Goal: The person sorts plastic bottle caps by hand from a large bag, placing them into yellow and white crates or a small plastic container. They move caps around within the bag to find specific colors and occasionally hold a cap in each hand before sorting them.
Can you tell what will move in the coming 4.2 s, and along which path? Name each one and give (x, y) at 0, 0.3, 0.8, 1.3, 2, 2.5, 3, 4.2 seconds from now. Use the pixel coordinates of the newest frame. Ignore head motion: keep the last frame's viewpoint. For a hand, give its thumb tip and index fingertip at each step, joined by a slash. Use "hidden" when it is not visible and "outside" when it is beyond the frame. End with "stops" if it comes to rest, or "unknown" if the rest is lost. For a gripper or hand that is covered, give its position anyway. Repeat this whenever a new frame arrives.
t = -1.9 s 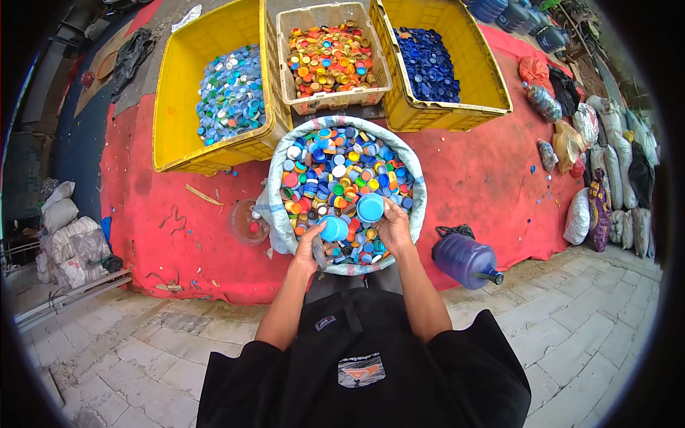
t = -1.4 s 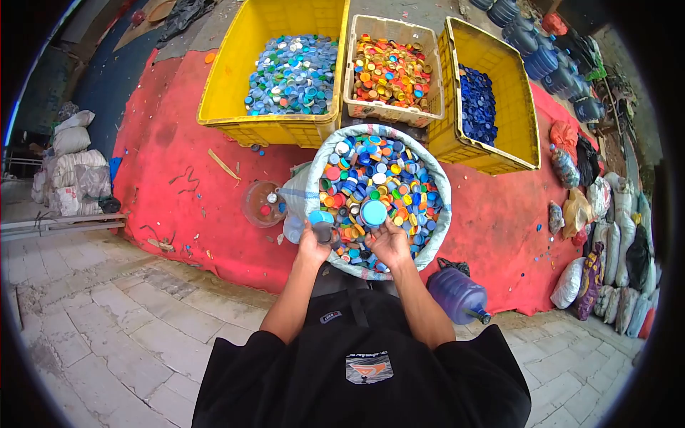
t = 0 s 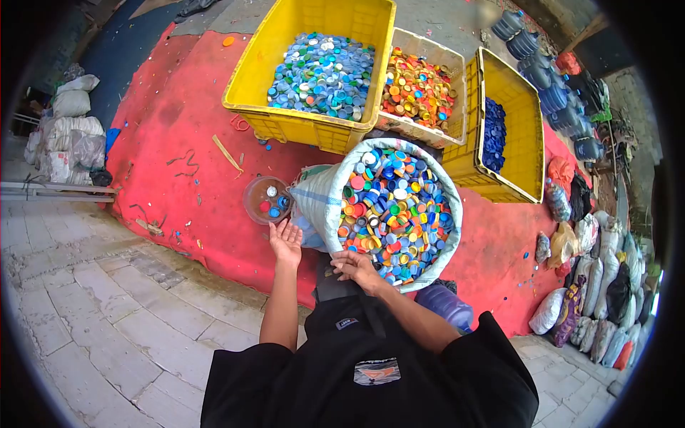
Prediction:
bunch of light blue lids: hidden hidden hidden hidden (393, 208) (373, 219) (373, 224) (385, 206)
left hand: (269, 222)/(286, 220) (352, 211)/(360, 223) (440, 221)/(438, 215) (448, 215)/(447, 211) (390, 213)/(382, 203) (373, 224)/(374, 211) (369, 215)/(368, 212) (400, 211)/(387, 197)
right hand: (338, 263)/(335, 258) (413, 267)/(411, 274) (442, 292)/(445, 286) (445, 304)/(448, 297) (446, 230)/(447, 220) (434, 191)/(443, 188) (432, 195)/(445, 185) (432, 225)/(444, 222)

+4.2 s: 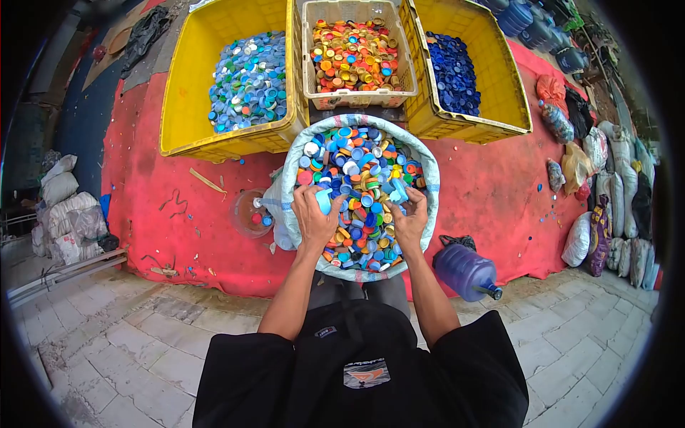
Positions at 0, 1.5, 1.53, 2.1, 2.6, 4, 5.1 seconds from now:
bunch of light blue lids: (323, 200) (324, 228) (324, 227) (325, 227) (315, 230) hidden hidden
left hand: (342, 199)/(323, 189) (320, 226)/(321, 219) (320, 226)/(321, 218) (321, 222)/(323, 212) (313, 229)/(312, 213) (216, 270)/(232, 260) (317, 254)/(317, 254)
right hand: (390, 202)/(405, 193) (412, 172)/(413, 168) (414, 173)/(414, 169) (380, 219)/(380, 204) (370, 219)/(370, 203) (266, 255)/(265, 241) (358, 214)/(369, 194)

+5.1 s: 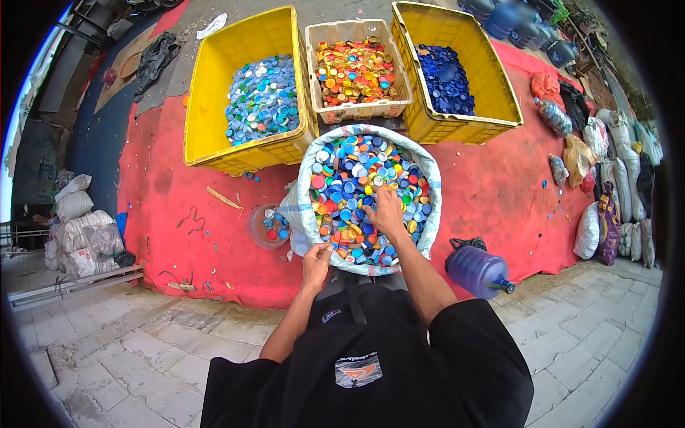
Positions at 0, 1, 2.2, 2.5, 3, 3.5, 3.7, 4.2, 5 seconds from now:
blue plastic lid: hidden (382, 173) (332, 236) (323, 232) (301, 235) (305, 244) (302, 248) (268, 248) hidden
left hand: (332, 247)/(332, 247) (339, 249)/(338, 247) (328, 235)/(328, 230) (316, 229)/(311, 226) (295, 232)/(300, 229) (299, 241)/(301, 240) (294, 246)/(298, 244) (256, 251)/(264, 246) (316, 223)/(315, 235)
right hand: (367, 208)/(375, 190) (385, 182)/(390, 173) (427, 236)/(434, 223) (423, 223)/(433, 212) (417, 222)/(426, 206) (361, 234)/(356, 223) (340, 251)/(331, 240) (330, 244)/(326, 229) (384, 235)/(392, 249)

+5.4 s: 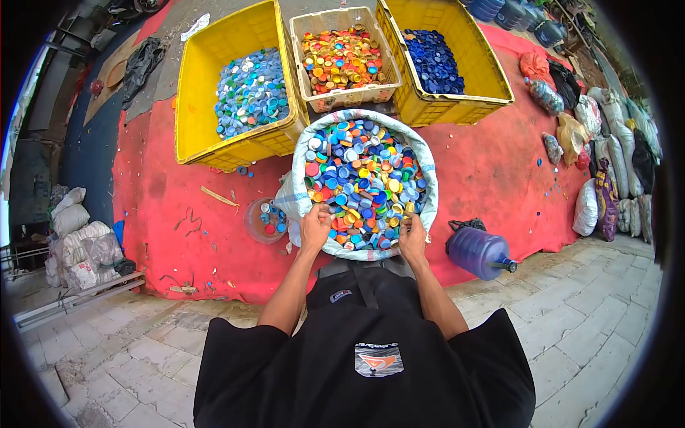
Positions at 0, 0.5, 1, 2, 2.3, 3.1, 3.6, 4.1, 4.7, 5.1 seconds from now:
large woven sack of mixed bottle caps: (364, 184) (363, 184) (360, 188) (364, 195) (361, 198) (362, 198) (369, 197) (366, 192) (362, 191) (357, 190)
left hand: (332, 216)/(324, 208) (338, 214)/(321, 213) (302, 185)/(290, 195) (339, 161)/(328, 153) (381, 125)/(375, 115) (346, 120)/(335, 118) (300, 175)/(301, 187) (280, 180)/(294, 178) (335, 235)/(351, 230) (335, 243)/(357, 230)
right hand: (402, 225)/(407, 214) (405, 211)/(419, 210) (434, 177)/(434, 183) (433, 189)/(446, 186) (428, 167)/(439, 160) (452, 167)/(458, 169) (442, 192)/(439, 198) (453, 187)/(440, 181) (418, 223)/(426, 239) (426, 237)/(414, 228)

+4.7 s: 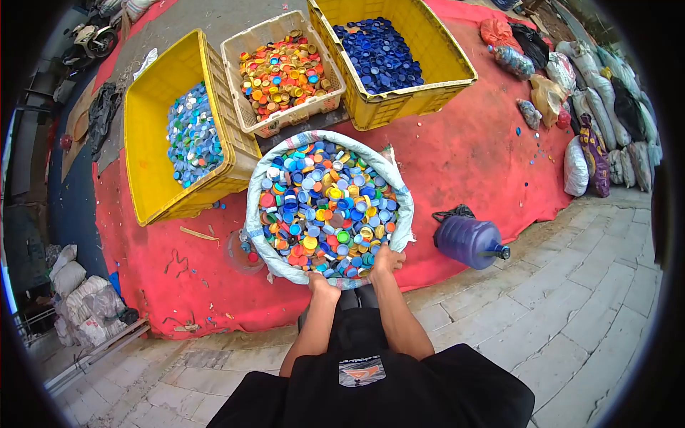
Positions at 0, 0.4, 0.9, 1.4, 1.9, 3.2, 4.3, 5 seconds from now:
left hand: (302, 269)/(319, 260) (303, 278)/(325, 259) (294, 274)/(308, 268) (399, 259)/(401, 247) (390, 251)/(392, 242) (354, 125)/(346, 124) (256, 243)/(261, 249) (287, 276)/(281, 277)
right hand: (388, 240)/(401, 254) (401, 250)/(387, 243) (403, 246)/(401, 251) (400, 209)/(405, 209) (409, 199)/(398, 204) (377, 152)/(383, 157) (361, 230)/(363, 226) (338, 214)/(341, 197)

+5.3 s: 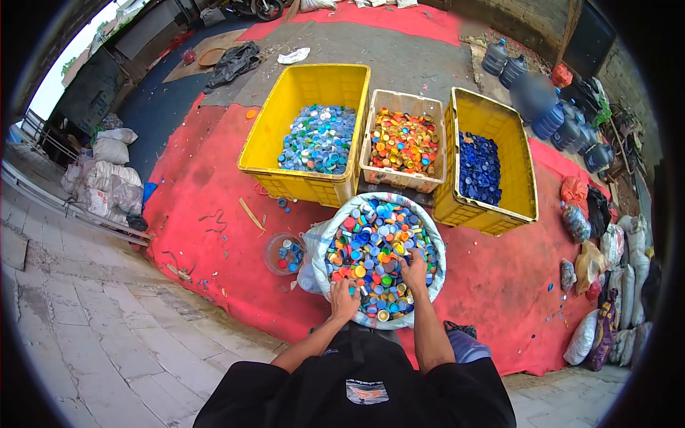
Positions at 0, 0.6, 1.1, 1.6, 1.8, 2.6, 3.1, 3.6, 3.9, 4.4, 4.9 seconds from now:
handful of dark blue caps: hidden hidden hidden (341, 273) (327, 284) (357, 227) (364, 239) (372, 254) (385, 260) (448, 229) hidden
handful of dark blue caps: hidden (435, 318) (430, 318) (419, 305) (414, 299) (393, 276) (394, 280) (403, 262) (411, 265) (463, 240) hidden
left hand: (358, 289)/(353, 283) (404, 281)/(410, 275) (408, 279)/(410, 270) (343, 262)/(345, 262) (328, 268)/(330, 273) (362, 231)/(359, 224) (362, 232)/(359, 223) (378, 244)/(381, 242) (384, 239)/(394, 249) (449, 205)/(459, 218) (400, 209)/(402, 223)
right hand: (402, 260)/(407, 252) (443, 300)/(437, 310) (436, 300)/(434, 309) (381, 286)/(389, 283) (368, 280)/(376, 274) (391, 269)/(393, 267) (394, 274)/(395, 269) (410, 261)/(408, 249) (421, 269)/(417, 253) (475, 245)/(469, 235) (454, 248)/(457, 243)

